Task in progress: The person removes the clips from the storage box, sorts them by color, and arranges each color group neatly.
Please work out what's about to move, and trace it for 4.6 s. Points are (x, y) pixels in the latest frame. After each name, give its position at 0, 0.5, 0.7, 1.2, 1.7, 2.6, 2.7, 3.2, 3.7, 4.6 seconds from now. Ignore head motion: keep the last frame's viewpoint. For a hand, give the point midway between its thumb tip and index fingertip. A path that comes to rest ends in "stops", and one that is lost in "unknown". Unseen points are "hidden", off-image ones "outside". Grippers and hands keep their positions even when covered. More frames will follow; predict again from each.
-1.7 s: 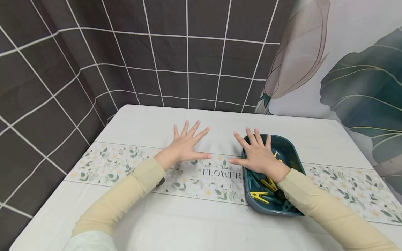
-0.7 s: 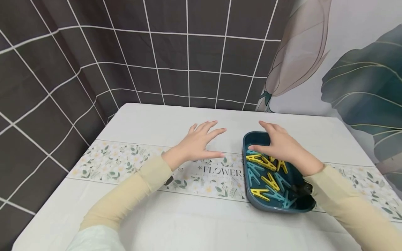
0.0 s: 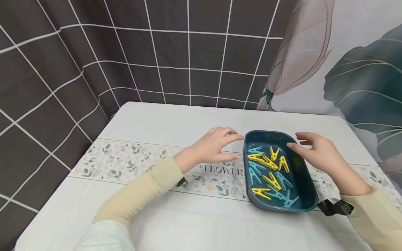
yellow clothespin: (261, 193) (261, 193) (261, 193) (261, 193) (264, 194) (267, 193) (266, 192) (272, 182) (267, 173) (243, 143)
left hand: (244, 148) (264, 163) (270, 171) (278, 190) (275, 196) (275, 192) (275, 192) (278, 186) (276, 177) (248, 147)
right hand: (296, 139) (310, 149) (312, 153) (309, 161) (308, 162) (306, 159) stops

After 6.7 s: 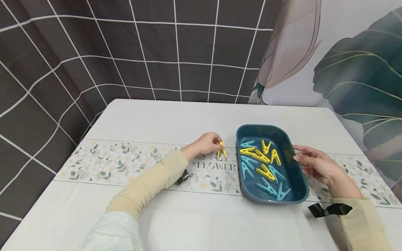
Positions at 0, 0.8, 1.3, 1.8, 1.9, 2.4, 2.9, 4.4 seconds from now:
yellow clothespin: (266, 173) (266, 173) (266, 173) (266, 173) (266, 173) (271, 176) (270, 177) (281, 177)
left hand: (226, 146) (249, 142) (270, 163) (280, 176) (280, 177) (278, 177) (277, 177) (287, 182)

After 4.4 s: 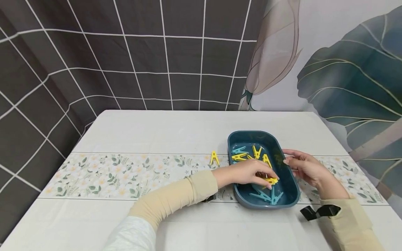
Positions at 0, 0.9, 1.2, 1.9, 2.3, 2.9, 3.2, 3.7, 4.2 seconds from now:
yellow clothespin: (271, 181) (255, 155) (241, 150) (210, 151) (203, 155) (201, 158) stops
left hand: (278, 185) (257, 155) (246, 150) (214, 145) (207, 149) (204, 153) (203, 151) (212, 140) (237, 142)

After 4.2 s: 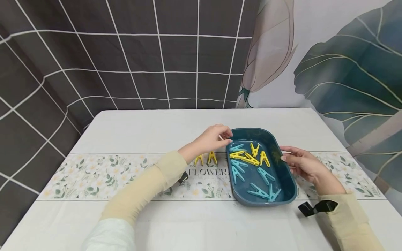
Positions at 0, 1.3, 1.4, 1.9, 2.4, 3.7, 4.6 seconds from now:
yellow clothespin: (251, 160) (251, 160) (251, 160) (253, 161) (258, 160) (247, 142) (223, 145)
left hand: (234, 140) (258, 162) (258, 161) (256, 164) (261, 161) (251, 138) (228, 139)

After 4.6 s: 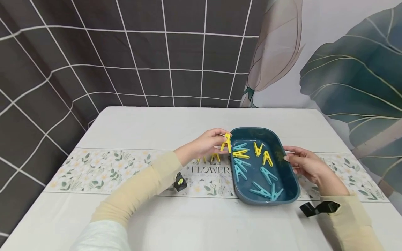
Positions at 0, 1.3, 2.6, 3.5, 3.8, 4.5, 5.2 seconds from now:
yellow clothespin: (227, 143) (193, 149) (187, 154) stops
left hand: (232, 138) (196, 144) (190, 149) (211, 135) (224, 134) (247, 145) (256, 152)

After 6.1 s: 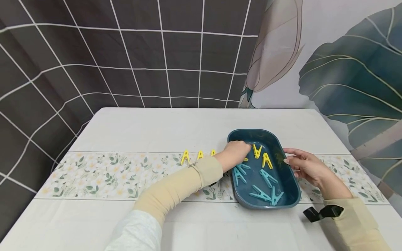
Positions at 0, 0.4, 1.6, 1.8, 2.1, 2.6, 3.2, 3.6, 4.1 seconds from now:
yellow clothespin: (244, 159) (245, 158) (242, 148) (239, 147) (231, 146) (221, 146) (211, 152) (202, 153) (200, 159)
left hand: (251, 154) (252, 152) (251, 150) (247, 149) (239, 146) (226, 144) (216, 148) (207, 150) (204, 155)

